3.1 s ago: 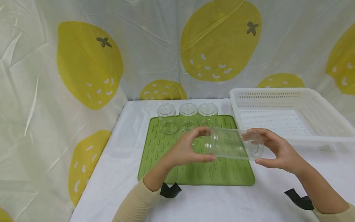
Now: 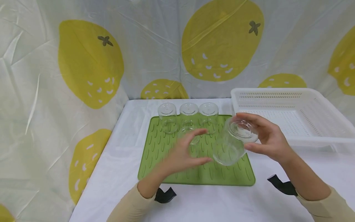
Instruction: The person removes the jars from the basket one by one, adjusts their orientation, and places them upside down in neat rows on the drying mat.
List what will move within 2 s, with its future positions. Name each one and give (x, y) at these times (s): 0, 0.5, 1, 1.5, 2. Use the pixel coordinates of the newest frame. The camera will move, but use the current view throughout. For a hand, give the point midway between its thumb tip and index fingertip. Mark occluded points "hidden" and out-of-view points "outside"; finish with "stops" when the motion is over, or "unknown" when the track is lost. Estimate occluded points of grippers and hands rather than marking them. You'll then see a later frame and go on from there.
clear glass jar: (234, 142) (225, 142) (220, 141) (216, 139) hidden
left hand: (213, 145) (182, 142) (167, 159) (164, 162) unknown
right hand: (244, 130) (233, 132) (226, 132) (222, 131) unknown

